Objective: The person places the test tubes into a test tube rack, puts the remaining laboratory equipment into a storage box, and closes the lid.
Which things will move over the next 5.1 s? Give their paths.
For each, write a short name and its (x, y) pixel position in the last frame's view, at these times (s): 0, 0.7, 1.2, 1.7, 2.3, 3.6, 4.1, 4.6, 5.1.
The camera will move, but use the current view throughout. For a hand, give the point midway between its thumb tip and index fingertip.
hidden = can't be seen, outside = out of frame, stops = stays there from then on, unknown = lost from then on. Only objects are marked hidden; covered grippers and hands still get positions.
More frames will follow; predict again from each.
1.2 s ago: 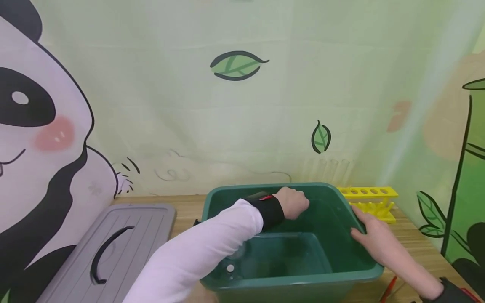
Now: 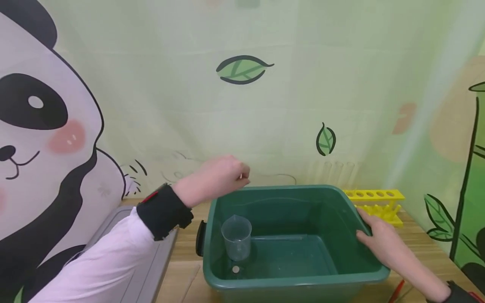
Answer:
clear plastic dropper: (190, 284) (190, 284) (190, 284) (190, 284) (172, 258) hidden (263, 196) (289, 212) (295, 218)
left hand: (243, 180) (187, 230) (191, 274) (189, 287) (171, 256) (212, 186) (249, 191) (276, 202) (285, 208)

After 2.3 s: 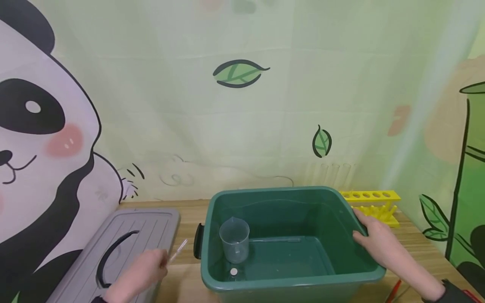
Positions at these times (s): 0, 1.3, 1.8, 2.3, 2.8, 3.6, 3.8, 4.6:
clear plastic dropper: (169, 261) hidden (260, 198) (286, 213) (291, 220) (291, 232) (291, 231) hidden
left hand: (168, 260) (209, 189) (246, 193) (274, 204) (282, 209) (285, 219) (285, 220) (281, 229)

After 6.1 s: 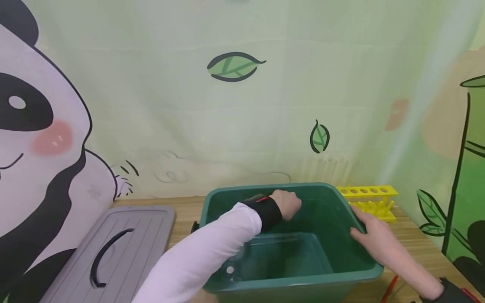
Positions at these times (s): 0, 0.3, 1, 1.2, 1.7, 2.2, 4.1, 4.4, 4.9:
red plastic spoon: (390, 289) (390, 289) (390, 289) (390, 289) (390, 289) (390, 289) (390, 289) (393, 283) (396, 277)
left hand: (284, 206) (283, 192) (219, 185) (211, 190) (210, 205) stops

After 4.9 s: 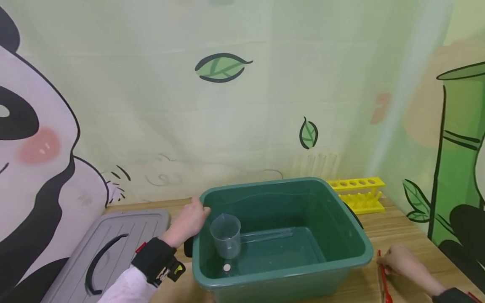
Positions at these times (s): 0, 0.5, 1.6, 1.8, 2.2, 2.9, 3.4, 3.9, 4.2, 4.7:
red plastic spoon: (385, 264) (388, 260) (323, 185) (301, 195) (279, 208) (275, 237) (273, 240) stops

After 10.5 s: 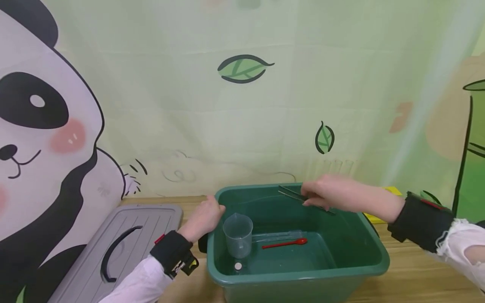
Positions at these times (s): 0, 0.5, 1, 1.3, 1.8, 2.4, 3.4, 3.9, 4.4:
metal tweezers: (306, 199) (296, 215) (292, 228) (290, 235) (289, 244) (288, 248) (285, 252) stops
right hand: (298, 202) (291, 215) (289, 226) (286, 230) (284, 238) (282, 242) stops

